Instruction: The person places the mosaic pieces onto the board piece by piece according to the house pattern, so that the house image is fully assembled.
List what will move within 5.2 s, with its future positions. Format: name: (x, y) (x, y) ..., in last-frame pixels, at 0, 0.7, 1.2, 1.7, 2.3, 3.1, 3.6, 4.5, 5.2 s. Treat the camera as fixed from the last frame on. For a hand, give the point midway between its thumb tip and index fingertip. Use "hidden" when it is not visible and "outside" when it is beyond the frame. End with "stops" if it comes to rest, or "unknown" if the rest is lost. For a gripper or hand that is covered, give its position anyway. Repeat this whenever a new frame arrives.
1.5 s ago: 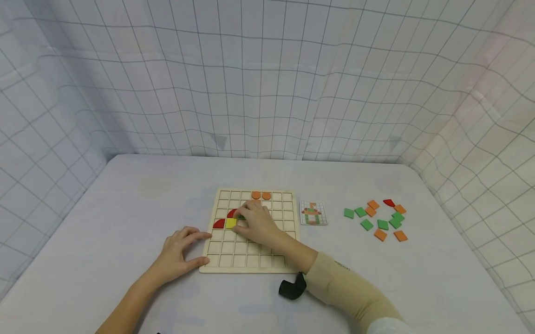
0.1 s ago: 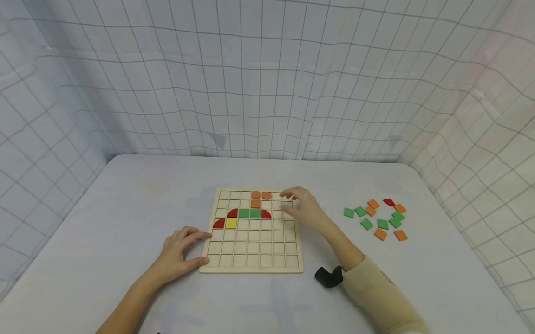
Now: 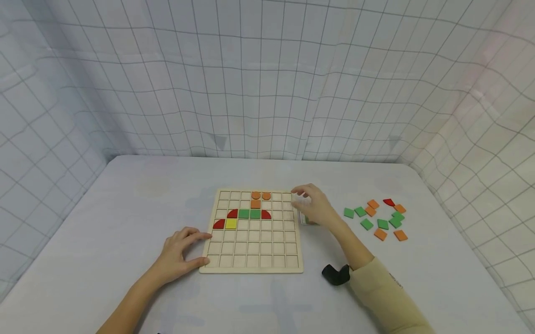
orange square tile: (373, 203) (373, 203) (373, 203) (372, 203) (370, 199) (327, 188) (291, 197) (247, 219) (243, 223)
right hand: (283, 198) (354, 190) (365, 201) (364, 203) (363, 200) (320, 191) (284, 200) (239, 220) (236, 225)

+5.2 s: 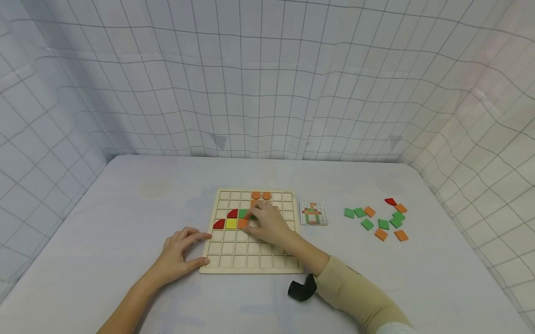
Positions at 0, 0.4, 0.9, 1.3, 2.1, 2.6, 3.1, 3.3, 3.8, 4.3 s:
orange square tile: (369, 212) (369, 212) (369, 212) (369, 212) (369, 212) (369, 212) (370, 212) (369, 211) (365, 201) (330, 199)
right hand: (236, 225) (235, 224) (256, 205) (298, 191) (354, 196) (362, 206) (362, 212) (362, 212) (358, 203) (323, 201)

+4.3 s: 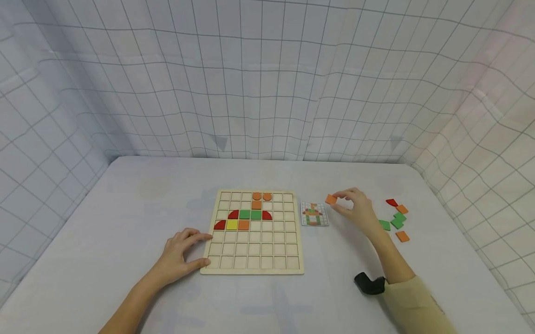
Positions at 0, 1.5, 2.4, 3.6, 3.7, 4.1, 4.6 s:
orange square tile: (331, 199) (256, 225) stops
right hand: (324, 202) (248, 225) (248, 226) (372, 187) (372, 187) (399, 200) (399, 207)

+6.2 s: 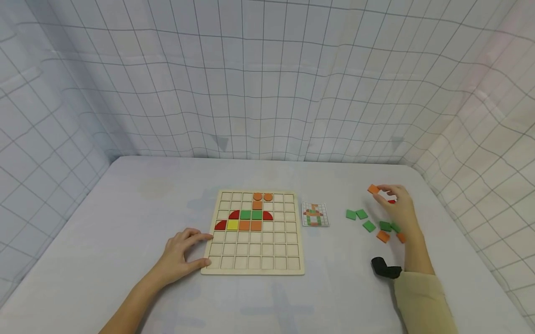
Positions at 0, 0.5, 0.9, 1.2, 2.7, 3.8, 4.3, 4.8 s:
orange square tile: (373, 189) (335, 190) (305, 200) (290, 208) (268, 226) stops
right hand: (367, 191) (328, 192) (298, 202) (284, 209) (261, 227) (349, 185) (380, 195) (383, 201)

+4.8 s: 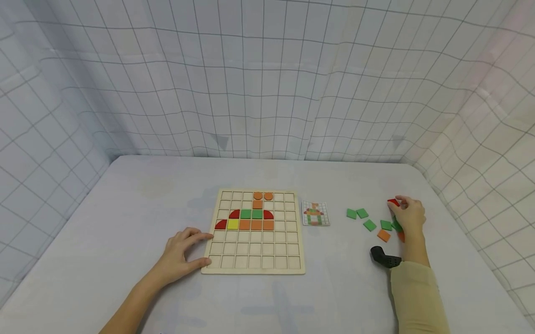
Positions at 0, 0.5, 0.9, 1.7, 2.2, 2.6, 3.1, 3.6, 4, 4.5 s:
red quarter-circle tile: (393, 201) (393, 201) (390, 200) (390, 201) (390, 202) (387, 194) (336, 189) (293, 212) (280, 223) (279, 224)
right hand: (384, 200) (380, 199) (380, 198) (379, 200) (381, 201) (375, 193) (326, 190) (282, 213) (269, 225) (268, 227)

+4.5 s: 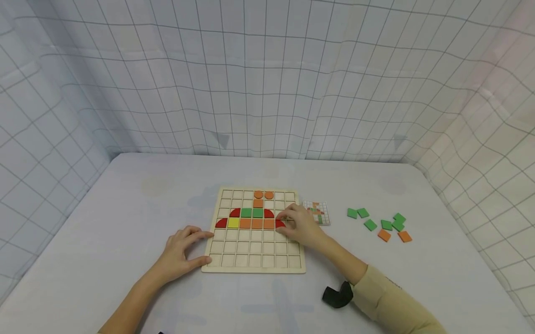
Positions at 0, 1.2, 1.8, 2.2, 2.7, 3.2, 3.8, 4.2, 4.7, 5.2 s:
green square tile: (363, 212) (363, 212) (362, 212) (361, 207) (325, 207) (285, 228) (272, 236) (263, 237) (237, 234) (232, 234)
right hand: (268, 226) (352, 202) (353, 212) (352, 208) (317, 209) (277, 230) (263, 237) (253, 237) (228, 234) (223, 235)

